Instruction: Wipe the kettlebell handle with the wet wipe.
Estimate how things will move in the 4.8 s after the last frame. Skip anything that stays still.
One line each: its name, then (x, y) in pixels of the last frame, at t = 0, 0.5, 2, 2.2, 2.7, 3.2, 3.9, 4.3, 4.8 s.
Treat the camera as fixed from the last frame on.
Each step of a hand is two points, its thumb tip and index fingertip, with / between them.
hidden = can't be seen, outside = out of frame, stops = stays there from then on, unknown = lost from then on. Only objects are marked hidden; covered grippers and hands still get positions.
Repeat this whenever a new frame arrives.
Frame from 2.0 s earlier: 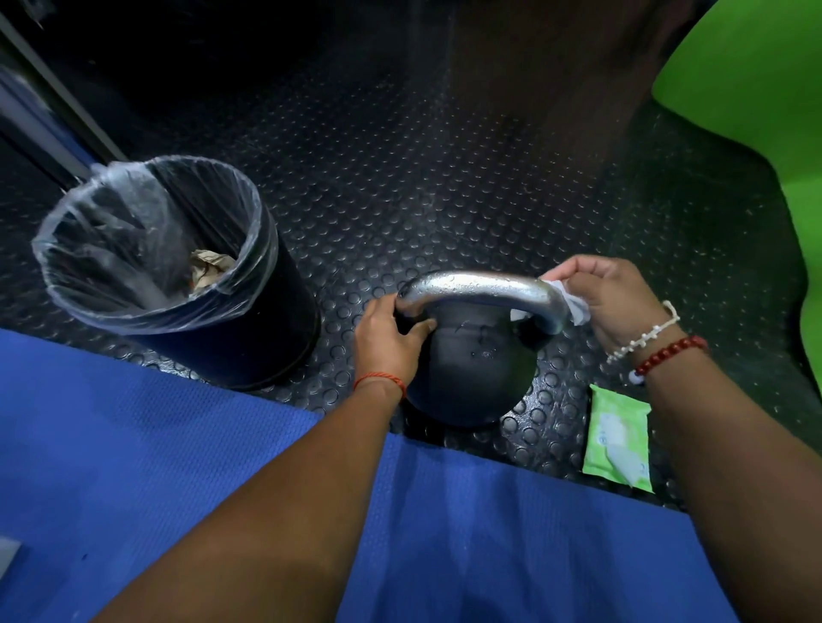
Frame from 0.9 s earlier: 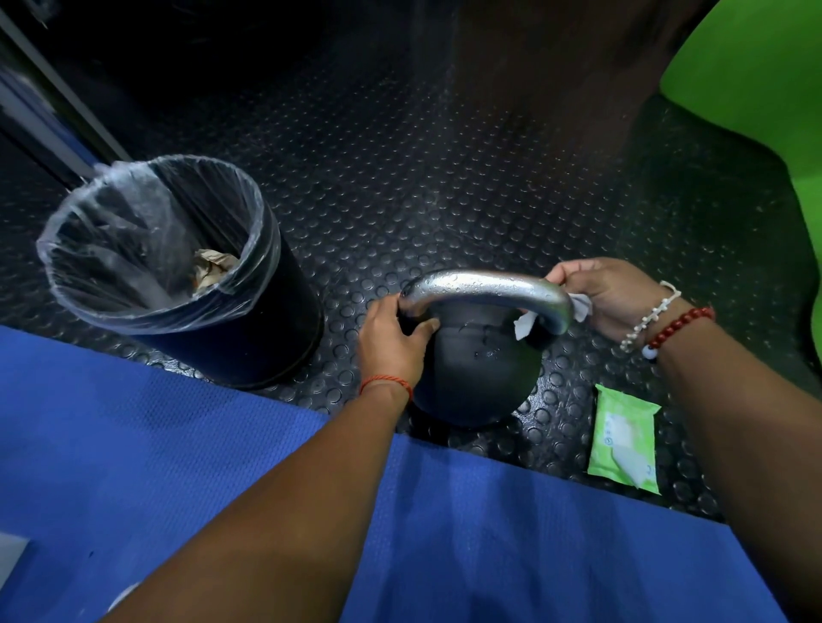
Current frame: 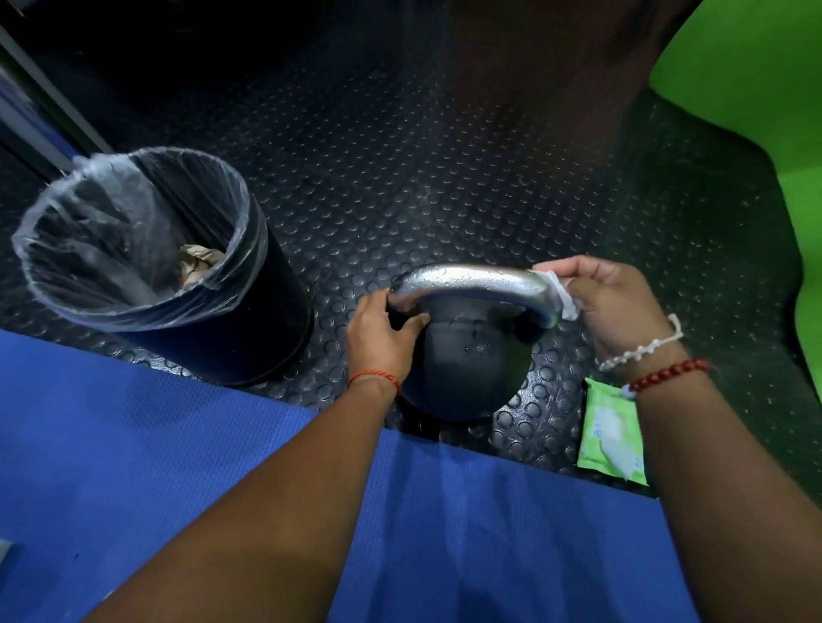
white wet wipe: (561, 295) (551, 303) (558, 308) (561, 309) (564, 311) (571, 309) (559, 302) (550, 323) (549, 323)
right hand: (557, 290)/(536, 283) (570, 305)/(563, 276) (578, 305)/(561, 279) (580, 308)/(563, 283) (579, 299)/(557, 282) (567, 292)/(540, 290) (571, 290)/(543, 275) (577, 318)/(572, 290) (572, 319)/(571, 295)

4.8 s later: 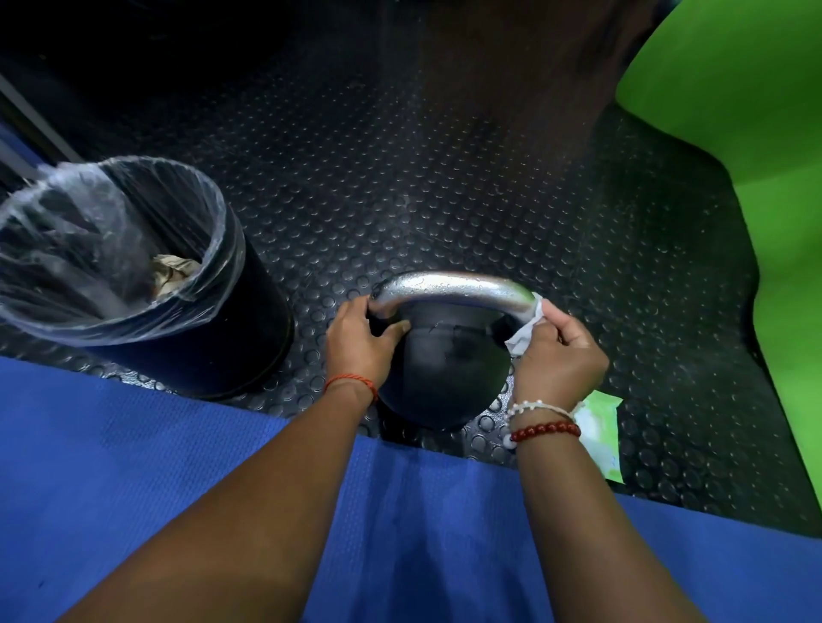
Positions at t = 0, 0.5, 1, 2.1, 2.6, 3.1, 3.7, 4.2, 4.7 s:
white wet wipe: (525, 329) (536, 321) (541, 303) (540, 312) (517, 313) (514, 324) (507, 319) stops
left hand: (407, 320)/(385, 319) (407, 320)/(385, 319) (406, 322)/(385, 320) (447, 344)/(458, 325) (484, 318)/(508, 318) (500, 330)/(513, 321) (498, 325)/(506, 310) stops
right hand: (547, 324)/(545, 301) (549, 310)/(535, 291) (536, 293)/(515, 290) (530, 303)/(508, 282) (547, 353)/(529, 330) (506, 366)/(508, 342) stops

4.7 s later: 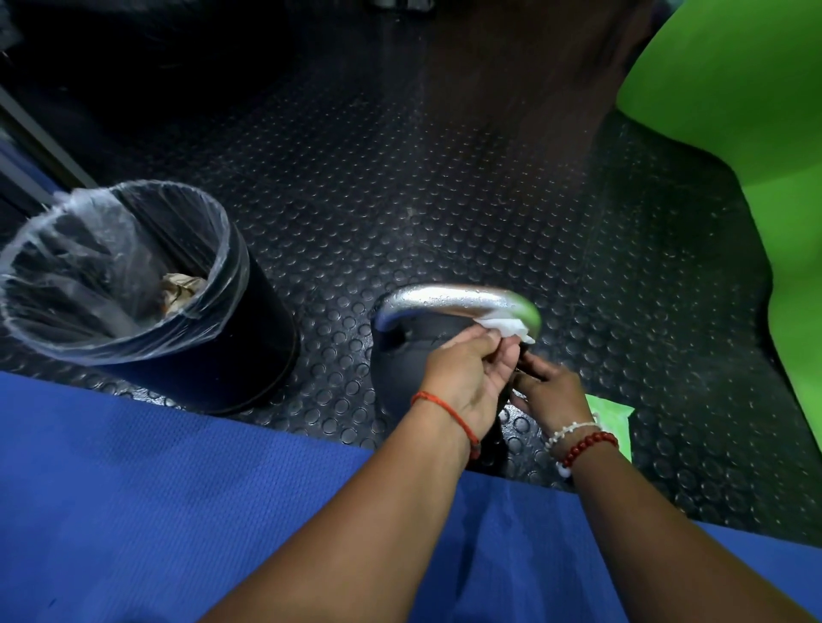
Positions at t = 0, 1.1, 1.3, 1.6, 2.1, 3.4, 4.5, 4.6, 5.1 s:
white wet wipe: (507, 328) (512, 328) (512, 329) (511, 331) (513, 331) (507, 323) (526, 303) (522, 304) (522, 313)
left hand: (504, 338)/(509, 327) (501, 334)/(508, 325) (500, 335)/(509, 324) (502, 338)/(509, 324) (502, 338)/(512, 326) (491, 330)/(501, 320) (428, 353)/(429, 329) (418, 366)/(422, 334) (415, 377)/(418, 342)
right hand: (506, 377)/(510, 353) (502, 377)/(508, 351) (505, 378)/(509, 352) (503, 376)/(508, 352) (504, 376)/(508, 351) (518, 272)/(494, 275) (543, 294)/(519, 287) (543, 299)/(519, 289) (537, 309)/(523, 291)

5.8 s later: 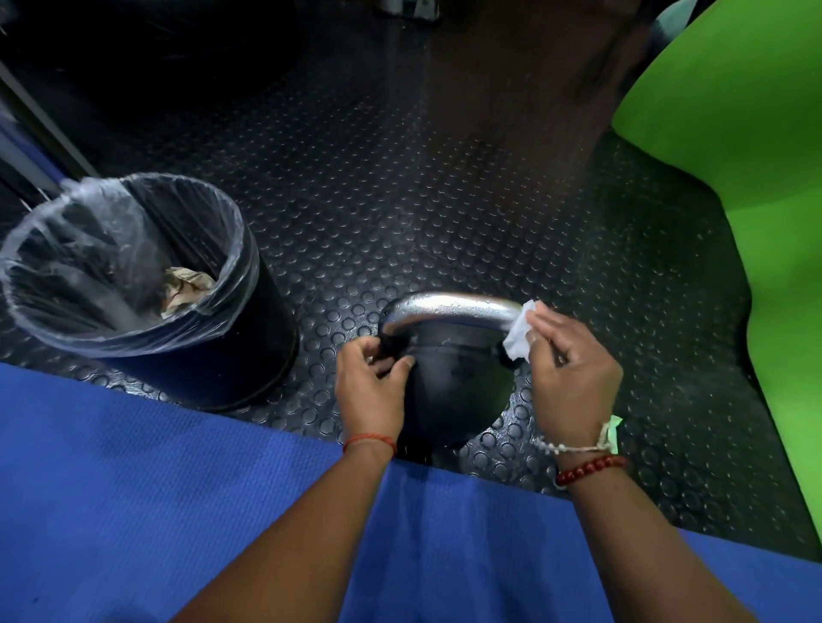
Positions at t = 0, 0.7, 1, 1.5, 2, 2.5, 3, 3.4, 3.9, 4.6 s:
white wet wipe: (519, 333) (521, 327) (517, 328) (524, 320) (528, 317) (519, 305) (520, 313) (518, 324) (512, 321) (515, 314)
left hand: (410, 354)/(382, 341) (413, 334)/(397, 328) stops
right hand: (540, 332)/(532, 312) (539, 328)/(529, 310) (537, 330)/(525, 314) (540, 319)/(524, 303) (542, 304)/(519, 303) (537, 296)/(504, 307) (543, 311)/(512, 299) (541, 329)/(524, 304) (533, 334)/(516, 309) (533, 324)/(520, 300)

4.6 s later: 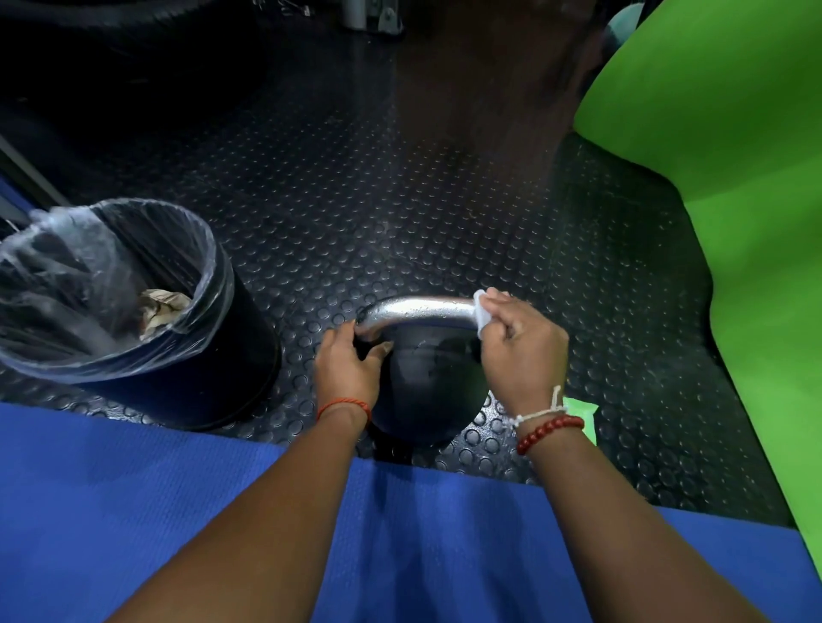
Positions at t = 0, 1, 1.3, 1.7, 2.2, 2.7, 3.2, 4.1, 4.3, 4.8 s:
white wet wipe: (482, 312) (480, 310) (483, 306) (476, 304) (482, 306) (481, 317) (479, 314) (470, 338) (471, 337) (488, 342)
right hand: (498, 321)/(485, 298) (505, 301)/(476, 297) (501, 293)/(477, 286) (485, 286)/(460, 302) (493, 290)/(466, 305) (501, 325)/(486, 302) (486, 327)/(482, 303) (475, 337)/(464, 325) (476, 338)/(466, 327) (505, 327)/(506, 328)

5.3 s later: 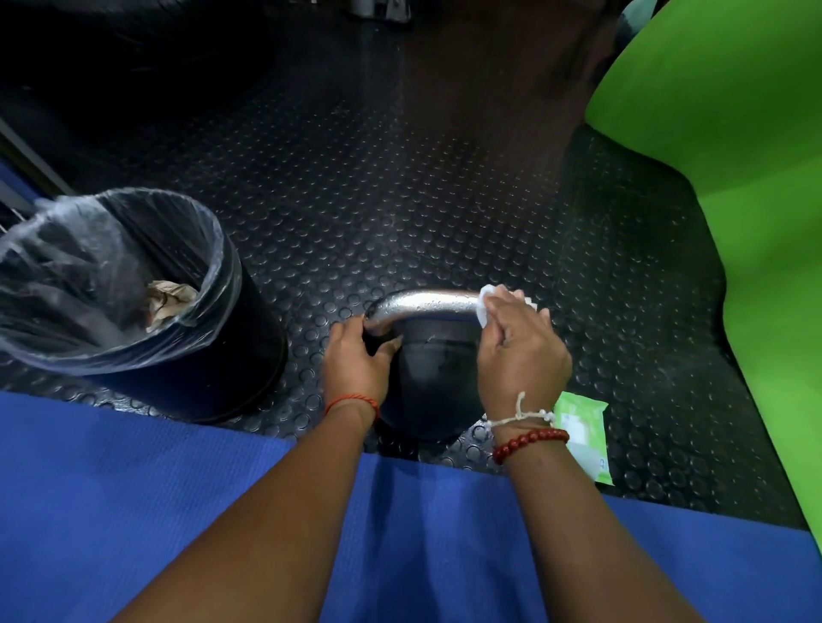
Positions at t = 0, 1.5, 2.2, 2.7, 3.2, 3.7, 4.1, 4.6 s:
white wet wipe: (491, 303) (485, 300) (484, 300) (475, 294) (481, 293) (486, 296) (477, 297) (488, 301)
right hand: (492, 315)/(485, 300) (506, 299)/(482, 295) (502, 291)/(475, 287) (497, 285)/(465, 291) (489, 285)/(463, 295) (470, 283)/(460, 301) (495, 279)/(461, 287) (497, 327)/(477, 295)

